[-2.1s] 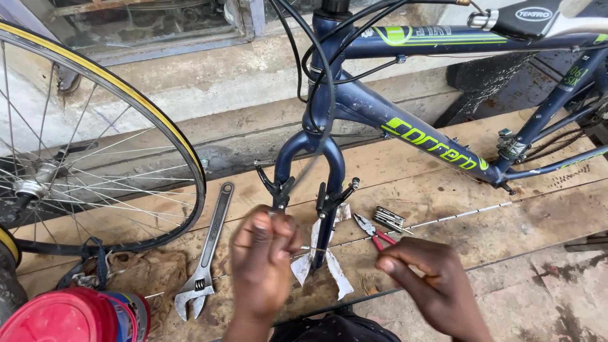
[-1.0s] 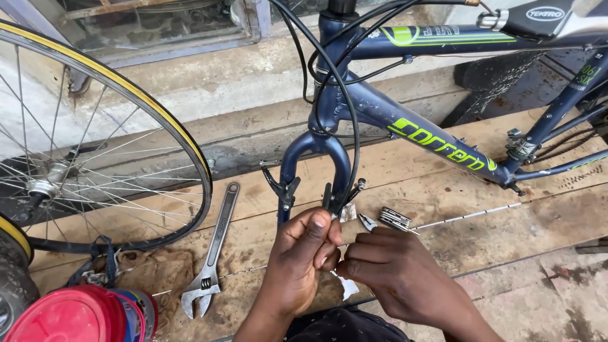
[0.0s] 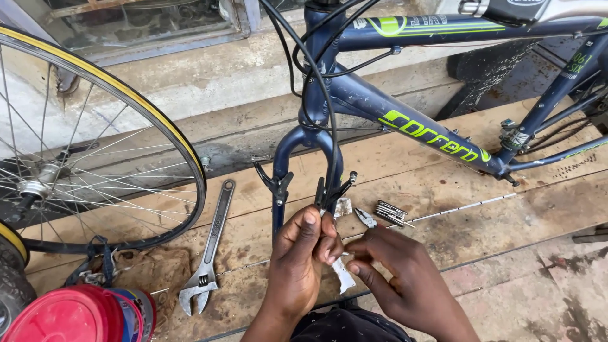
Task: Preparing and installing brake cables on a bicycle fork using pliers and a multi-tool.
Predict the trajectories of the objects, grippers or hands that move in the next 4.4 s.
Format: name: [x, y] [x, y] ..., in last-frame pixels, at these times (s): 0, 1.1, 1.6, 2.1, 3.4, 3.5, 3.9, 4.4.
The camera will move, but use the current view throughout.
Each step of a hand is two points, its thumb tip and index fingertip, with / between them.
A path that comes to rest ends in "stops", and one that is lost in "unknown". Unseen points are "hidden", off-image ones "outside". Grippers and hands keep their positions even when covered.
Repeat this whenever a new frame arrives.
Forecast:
black brake cable with pink liner and metal guide: [335, 152] [336, 157] [336, 147] [329, 121] [334, 198] [334, 197] [334, 185] [325, 143]
left hand: [312, 214]/[331, 235] [341, 181]/[362, 198] [339, 163]/[353, 181] [321, 133]/[338, 154] [353, 250]/[368, 251] [356, 256]/[371, 262] [315, 234]/[327, 216] [316, 143]/[332, 172]
right hand: [350, 262]/[345, 257] [371, 252]/[357, 261] [358, 220]/[356, 246] [366, 257]/[346, 277] [365, 243]/[355, 234] [352, 238]/[343, 232] [341, 215]/[331, 234] [348, 219]/[340, 240]

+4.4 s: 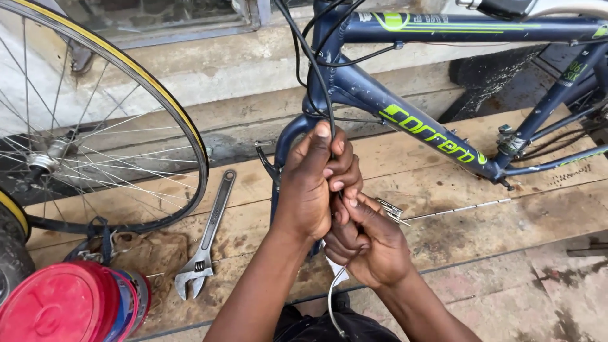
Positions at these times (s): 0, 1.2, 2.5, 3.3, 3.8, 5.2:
black brake cable with pink liner and metal guide: [332, 128] [309, 114] [348, 161] [321, 175] [298, 178] [321, 165]
red-handled pliers: [380, 227] [380, 227] [380, 227] [380, 227] [371, 230] [412, 240]
left hand: [324, 125]/[336, 154] [299, 112]/[316, 141] [329, 249]/[335, 250] [346, 265]/[342, 269] [333, 260]/[334, 257] [358, 243]/[364, 226]
right hand: [349, 202]/[340, 221] [342, 196]/[339, 214] [375, 244]/[360, 249] [354, 266]/[366, 284] [383, 231]/[379, 229] [408, 283]/[387, 267]

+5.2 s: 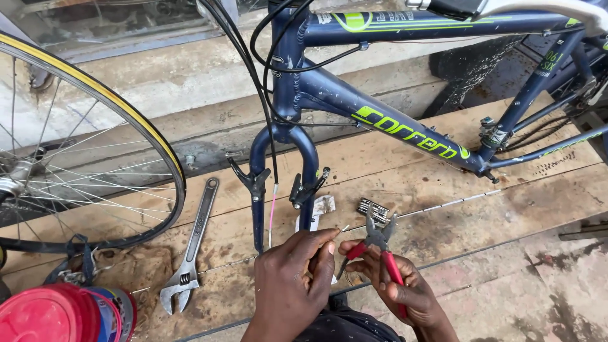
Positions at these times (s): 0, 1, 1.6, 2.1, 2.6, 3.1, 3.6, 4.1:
black brake cable with pink liner and metal guide: [275, 176] [273, 181] [287, 179] [296, 171] [260, 159] stops
red-handled pliers: [379, 247] [356, 256] [363, 248] [363, 240] [357, 225] [350, 210] [356, 236] [342, 235]
left hand: [331, 248]/[337, 231] [333, 251]/[337, 243] [342, 248]/[348, 239] [355, 260]/[355, 249] [375, 236]/[352, 227] [365, 226]/[349, 223] [359, 283]/[365, 281] [264, 227]/[267, 220]
right hand: [385, 286]/[366, 270] [349, 289]/[358, 293] [343, 270]/[360, 275] [344, 255]/[368, 272] [342, 240]/[349, 258] [343, 230]/[345, 241] [353, 246]/[374, 240] [315, 230]/[315, 222]

